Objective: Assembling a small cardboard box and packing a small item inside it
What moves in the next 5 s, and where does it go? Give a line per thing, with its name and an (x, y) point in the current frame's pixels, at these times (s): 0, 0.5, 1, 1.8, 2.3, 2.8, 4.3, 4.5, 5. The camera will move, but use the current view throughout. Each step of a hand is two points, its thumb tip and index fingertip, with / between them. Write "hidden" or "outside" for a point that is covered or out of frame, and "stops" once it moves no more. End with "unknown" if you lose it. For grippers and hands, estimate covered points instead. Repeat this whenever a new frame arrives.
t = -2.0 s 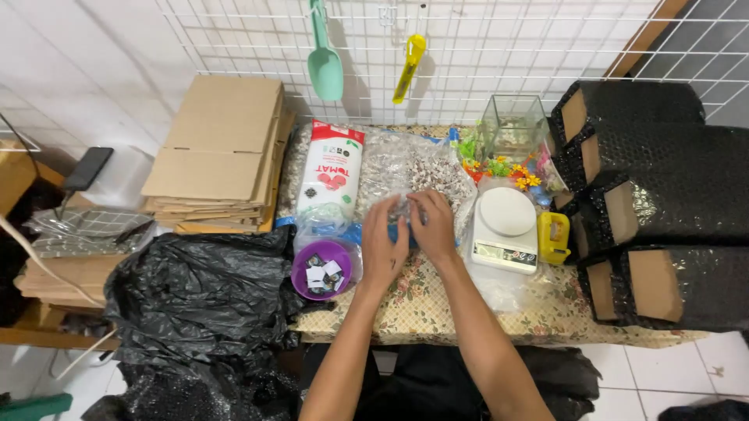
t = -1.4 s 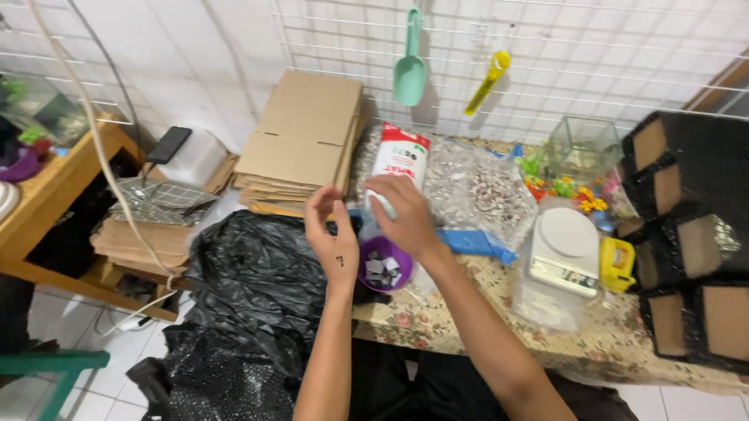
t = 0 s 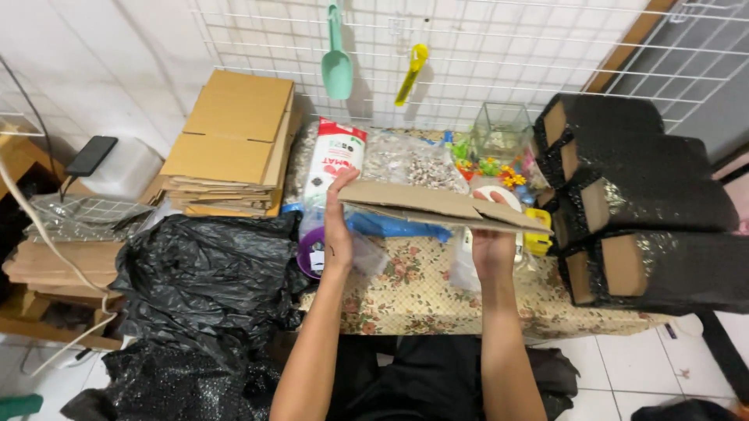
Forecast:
small brown cardboard box: (442, 207) (435, 200) (420, 202) (421, 188) (425, 212) (429, 211) (425, 191) (415, 198) (417, 213)
left hand: (330, 189)/(357, 169) (358, 193)/(383, 175) (351, 166)/(363, 152) (358, 128)/(366, 136) (382, 179)/(386, 181) (385, 174)/(391, 179) (354, 153)/(354, 145) (347, 160)/(356, 151) (354, 159)/(359, 189)
right hand: (506, 208)/(496, 195) (498, 208)/(491, 185) (480, 187)/(469, 168) (482, 177)/(484, 145) (486, 170)/(470, 160) (456, 190)/(452, 173) (495, 166)/(495, 166) (479, 179)/(480, 179) (480, 192)/(471, 164)

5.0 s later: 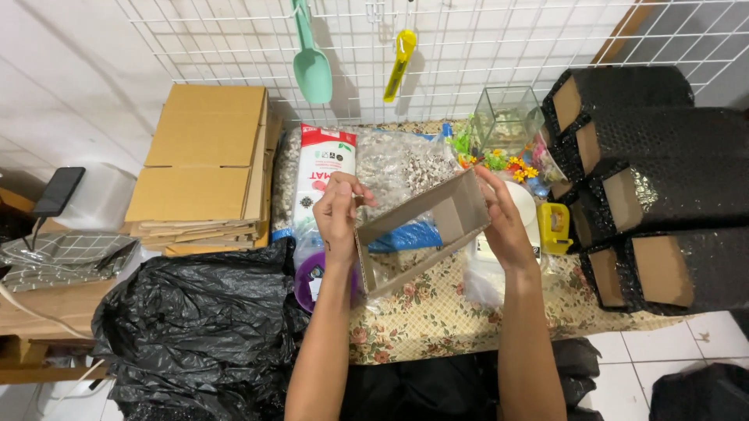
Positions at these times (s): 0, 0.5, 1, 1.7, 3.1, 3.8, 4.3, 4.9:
small brown cardboard box: (423, 230) (435, 234) (446, 230) (433, 222) (434, 195) (425, 192) (428, 191) (430, 196)
left hand: (344, 184)/(355, 217) (354, 178)/(372, 195) (424, 241)/(432, 217) (384, 186)/(374, 176) (372, 210)/(380, 199) (399, 204)/(386, 193) (430, 214)/(428, 208) (426, 203)/(421, 193)
right hand: (494, 207)/(479, 169) (513, 193)/(507, 176) (518, 185)/(519, 168) (479, 194)/(480, 178) (494, 184)/(497, 180) (519, 209)/(459, 184) (462, 204)/(487, 183) (480, 191)/(484, 192)

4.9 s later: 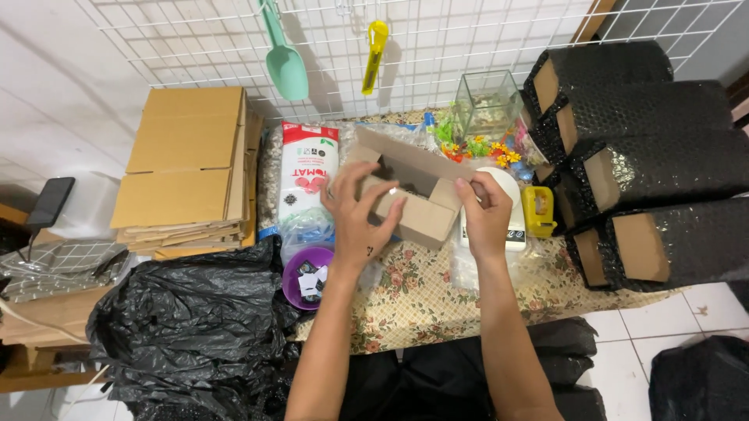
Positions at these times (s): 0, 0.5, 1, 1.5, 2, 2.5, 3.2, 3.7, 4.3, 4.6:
small brown cardboard box: (407, 187) (394, 170) (390, 170) (375, 169) (363, 141) (388, 167) (388, 180) (384, 181) (389, 172) (395, 179)
left hand: (403, 195)/(397, 184) (404, 186)/(365, 146) (392, 177)/(387, 139) (373, 185)/(371, 152) (305, 175)/(324, 138) (364, 181)/(354, 156) (351, 171)/(341, 121) (339, 154)/(336, 148) (346, 156)/(337, 142) (372, 194)/(346, 155)
right hand: (457, 179)/(461, 180) (432, 193)/(437, 180) (422, 170)/(414, 166) (380, 186)/(404, 157) (398, 186)/(400, 156) (428, 169)/(430, 147) (429, 170)/(430, 152) (422, 154)/(409, 145) (420, 172)/(436, 138) (433, 170)/(437, 157)

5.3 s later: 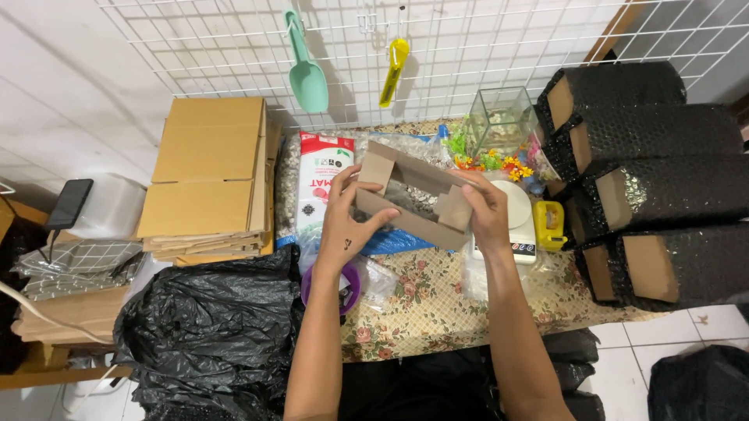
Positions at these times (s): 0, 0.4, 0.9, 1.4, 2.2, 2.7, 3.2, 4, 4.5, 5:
small brown cardboard box: (413, 196) (410, 205) (411, 201) (406, 195) (424, 170) (417, 169) (418, 182) (425, 190) (436, 195) (432, 180)
left hand: (399, 215)/(379, 191) (400, 206)/(374, 186) (402, 199)/(369, 169) (426, 198)/(405, 178) (432, 228)/(437, 218) (420, 225)/(431, 218) (398, 231)/(404, 234) (410, 234)/(419, 233) (433, 225)/(416, 182) (407, 214)/(411, 180)
right hand: (465, 186)/(452, 174) (439, 199)/(431, 188) (431, 209)/(434, 177) (438, 192)/(440, 169) (463, 186)/(460, 163) (451, 183)/(437, 162) (433, 206)/(430, 182) (428, 207)/(428, 188) (434, 212)/(466, 159) (446, 201)/(469, 162)

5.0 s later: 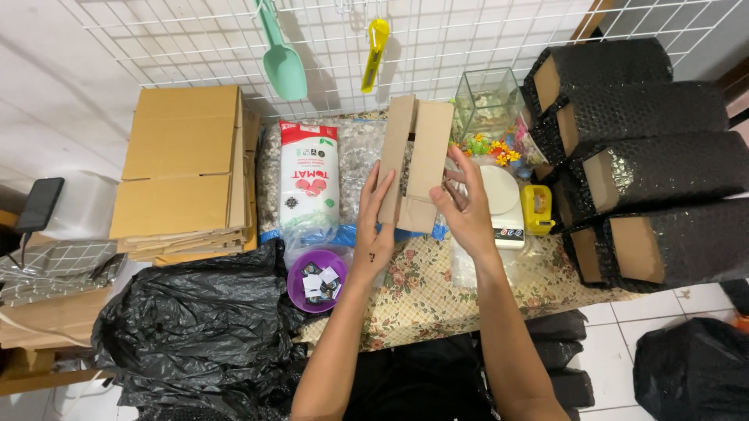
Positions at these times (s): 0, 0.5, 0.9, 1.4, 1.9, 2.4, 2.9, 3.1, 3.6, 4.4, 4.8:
small brown cardboard box: (415, 166) (415, 168) (397, 184) (413, 185) (406, 182) (406, 181) (403, 181) (402, 180) (402, 175) (418, 181) (404, 186)
left hand: (390, 202)/(393, 167) (414, 214)/(404, 181) (400, 189)/(376, 132) (394, 197)/(403, 149) (384, 185)/(411, 143) (373, 192)/(396, 141) (365, 186)/(395, 151) (369, 184)/(400, 152) (385, 176)/(398, 144) (410, 189)/(404, 158) (404, 185)/(372, 151)
right hand: (430, 187)/(454, 147) (419, 199)/(454, 149) (412, 212)/(440, 163) (412, 174)/(421, 131) (405, 156)/(405, 132) (410, 144)/(409, 127) (405, 137)/(410, 129) (405, 136)/(409, 129) (408, 143)/(421, 113) (469, 172)/(443, 144) (470, 192)/(427, 152)

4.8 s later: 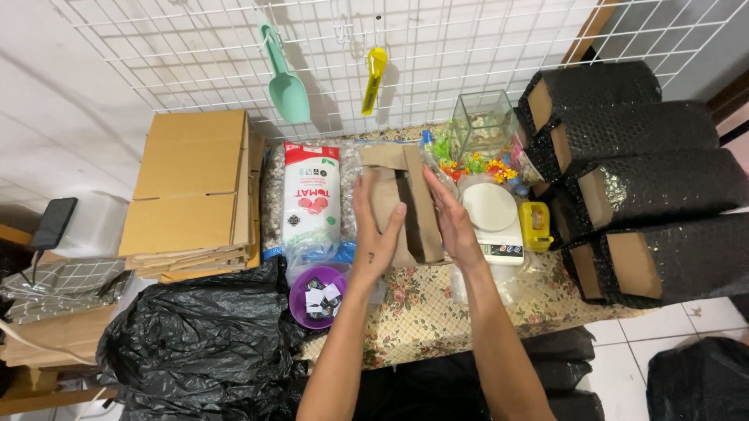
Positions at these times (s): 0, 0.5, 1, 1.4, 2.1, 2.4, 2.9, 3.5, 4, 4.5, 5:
small brown cardboard box: (401, 203) (390, 197) (395, 197) (372, 186) (398, 201) (403, 204) (399, 208) (393, 217) (403, 208) (415, 209) (415, 170)
left hand: (401, 203)/(371, 171) (384, 186)/(343, 157) (401, 202)/(346, 164) (385, 205)/(311, 179) (346, 217)/(346, 194) (364, 224)/(366, 200) (350, 206)/(357, 214) (339, 201)/(345, 198) (388, 225)/(368, 199) (349, 215)/(339, 200) (343, 190)/(343, 174)
right hand: (465, 209)/(424, 171) (414, 265)/(410, 184) (417, 218)/(428, 174) (427, 202)/(420, 191) (439, 199)/(461, 166) (463, 188)/(463, 173) (457, 199)/(468, 186) (422, 226)/(436, 191) (470, 201)/(460, 217) (486, 203)/(477, 204) (483, 185)/(486, 174)

